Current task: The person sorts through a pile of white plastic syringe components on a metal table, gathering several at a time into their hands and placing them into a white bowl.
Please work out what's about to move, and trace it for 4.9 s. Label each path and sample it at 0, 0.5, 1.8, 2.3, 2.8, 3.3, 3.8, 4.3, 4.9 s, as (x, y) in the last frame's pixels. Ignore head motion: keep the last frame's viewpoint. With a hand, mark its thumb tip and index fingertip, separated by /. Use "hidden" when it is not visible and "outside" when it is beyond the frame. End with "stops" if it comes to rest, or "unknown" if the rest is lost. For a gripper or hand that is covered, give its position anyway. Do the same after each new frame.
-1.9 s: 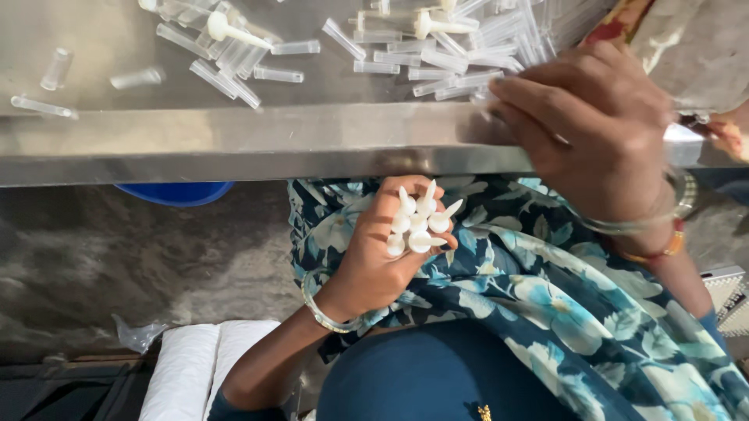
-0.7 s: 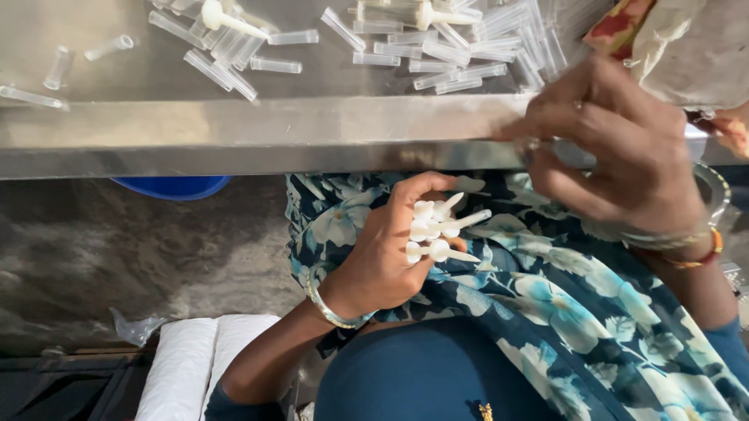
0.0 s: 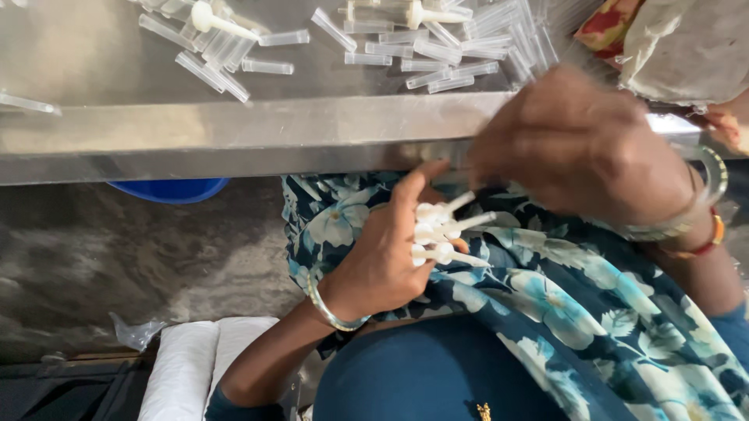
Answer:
bunch of white plastic nozzles: (435, 234) (434, 230) (447, 233) (431, 224) (431, 222) (442, 230) (430, 213) (423, 214) (433, 213)
clear plastic cap: (477, 220) (472, 220) (483, 222) (471, 213) (470, 209) (469, 206) (469, 202) (460, 200) (466, 195)
clear plastic cap: (460, 201) (458, 197) (472, 206) (454, 192) (455, 191) (462, 200) (450, 180) (440, 180) (446, 179)
clear plastic cap: (476, 69) (486, 216) hidden hidden hidden hidden hidden hidden hidden
clear plastic cap: (452, 83) (452, 83) (492, 199) hidden hidden hidden hidden hidden hidden
clear plastic cap: hidden hidden hidden hidden hidden hidden hidden (486, 231) (461, 230)
left hand: (446, 246)/(443, 163) (443, 245)/(442, 159) (441, 243)/(447, 153) (435, 241)/(437, 151) (443, 241)/(434, 148) (429, 238)/(438, 151) (439, 231)/(429, 145) (439, 231)/(424, 143) (420, 236)/(417, 143)
right hand: (486, 170)/(474, 163) (523, 226)/(513, 211) (507, 215)/(507, 199) (464, 157)/(461, 140) (497, 234)/(484, 213) (498, 256)/(453, 230) (501, 73)/(490, 73) (552, 240)/(529, 218) (471, 248)/(481, 223)

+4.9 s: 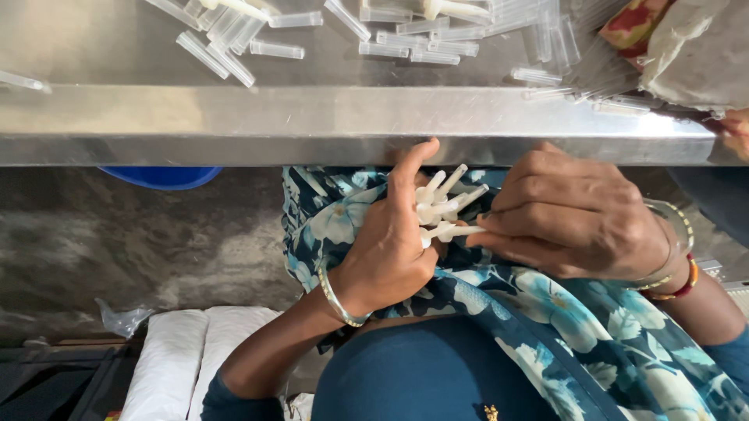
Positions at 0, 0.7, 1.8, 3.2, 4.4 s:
clear plastic cap: (469, 230) (474, 224) (452, 229) hidden hidden
left hand: (422, 235)/(426, 141) (443, 228)/(424, 135) (442, 232)/(432, 125) outside unknown
right hand: (479, 249)/(491, 224) (530, 104)/(533, 82) (453, 265)/(462, 219) (415, 62)/(439, 10) (629, 14)/(614, 2)

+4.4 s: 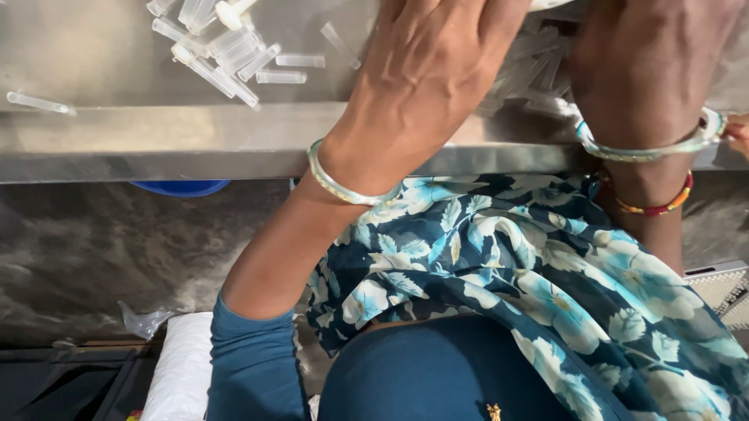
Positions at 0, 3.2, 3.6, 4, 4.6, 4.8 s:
larger bunch of white plastic nozzles: hidden hidden (464, 104) (412, 41) (446, 52) (429, 67)
right hand: (633, 22)/(617, 11) (604, 10)/(608, 17) (600, 24)/(612, 34) (575, 25)/(565, 19) (506, 136)/(530, 32) (490, 150)/(508, 50)

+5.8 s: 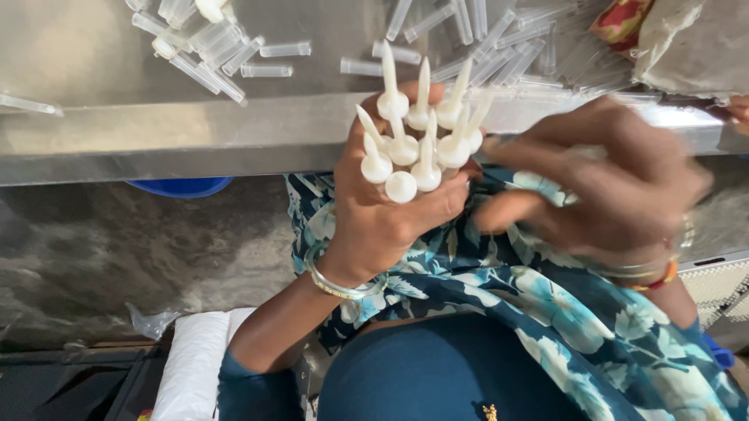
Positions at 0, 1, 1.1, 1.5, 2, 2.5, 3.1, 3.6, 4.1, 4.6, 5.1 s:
larger bunch of white plastic nozzles: (419, 138) (460, 220) (459, 220) (432, 201) (419, 208) (413, 209) (422, 221) (430, 227) (422, 208) (426, 217) (418, 206)
clear plastic cap: hidden hidden hidden hidden hidden (523, 158) (492, 212) (476, 221) (475, 206) (475, 224) (480, 214)
clear plastic cap: hidden hidden hidden hidden hidden (492, 73) (492, 73) (492, 73) (492, 73) (473, 211) (468, 195)
left hand: (469, 184)/(434, 109) (490, 262)/(496, 204) (491, 260)/(496, 199) (462, 248)/(455, 173) (451, 243)/(438, 180) (446, 243)/(426, 174) (452, 242)/(442, 187) (456, 254)/(451, 194) (448, 239)/(439, 179) (455, 250)/(444, 186) (447, 241)/(433, 173)
right hand: (499, 193)/(508, 136) (482, 289)/(429, 178) (480, 292)/(425, 179) (520, 139)/(532, 68) (495, 76)/(482, 62) (539, 179)/(540, 137) (526, 218)/(572, 191) (498, 230)/(519, 192) (555, 121)/(546, 108) (508, 241)/(500, 214) (507, 184)/(506, 161)

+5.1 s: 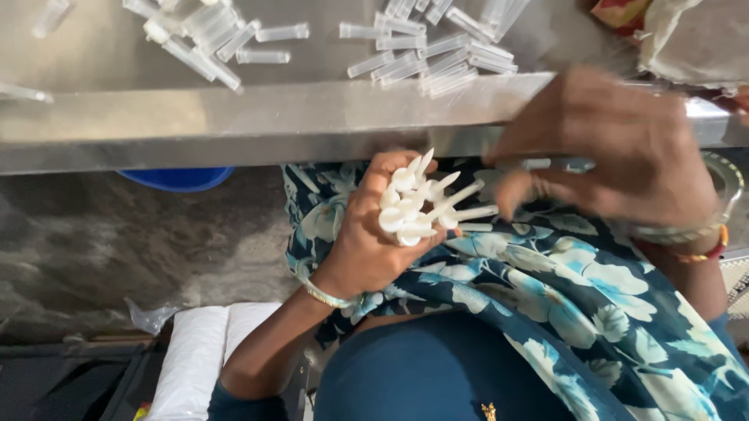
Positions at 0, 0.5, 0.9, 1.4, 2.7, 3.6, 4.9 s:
larger bunch of white plastic nozzles: (415, 205) (420, 220) (440, 238) (426, 223) (429, 229) (420, 220) (424, 218)
clear plastic cap: (479, 213) (486, 230) (487, 239) (489, 224) (475, 239) stops
clear plastic cap: (466, 193) (471, 208) (475, 209) (479, 211) (485, 227) (476, 217) (479, 210)
clear plastic cap: (491, 53) (499, 179) (469, 217) (467, 203) (474, 208) (459, 200) (462, 194)
clear plastic cap: hidden (495, 44) (495, 44) (496, 122) (452, 186) (440, 177) (443, 172)
left hand: (446, 240)/(431, 171) (452, 245)/(443, 191) (454, 252)/(449, 189) (450, 243)/(449, 201) (455, 252)/(444, 165) (454, 249)/(420, 129) (457, 246)/(422, 132)
right hand: (505, 181)/(504, 158) (522, 172)/(519, 144) (496, 237)/(483, 212) (520, 118)/(526, 105) (511, 214)/(512, 184) (482, 83)/(485, 73) (471, 111)/(484, 103)

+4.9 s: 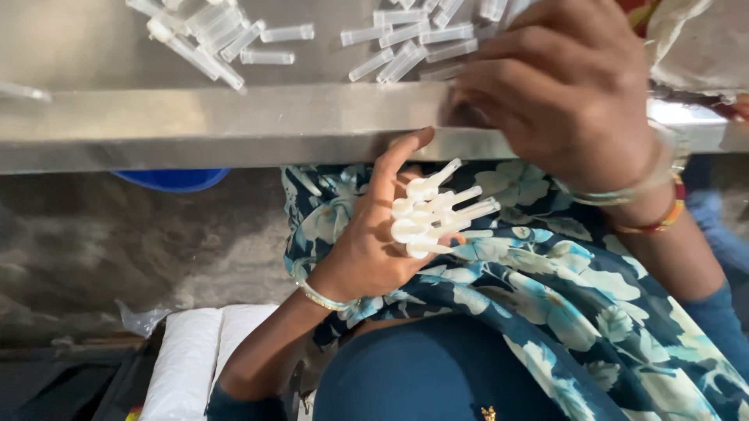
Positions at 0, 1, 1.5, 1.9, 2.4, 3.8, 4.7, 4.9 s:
larger bunch of white plastic nozzles: (425, 218) (436, 225) (444, 226) (438, 221) (451, 235) (443, 241) (430, 218) (441, 220)
clear plastic cap: (446, 172) (460, 183) (466, 184) (460, 178) hidden hidden (450, 176) (464, 187)
clear plastic cap: (396, 63) (396, 63) (396, 63) (396, 63) (396, 63) (396, 63) (444, 230) hidden
left hand: (457, 247)/(425, 132) (434, 249)/(429, 139) (441, 248)/(435, 136) (445, 243)/(431, 137) (434, 247)/(450, 157) (435, 247)/(445, 144) (448, 248)/(437, 143) (442, 250)/(434, 143)
right hand: (474, 111)/(488, 104) (518, 241)/(546, 228) (514, 209)/(514, 196) (502, 87)/(487, 68) (487, 223)/(475, 197) (473, 249)/(448, 217) (491, 245)/(485, 224) (455, 267)/(451, 234)

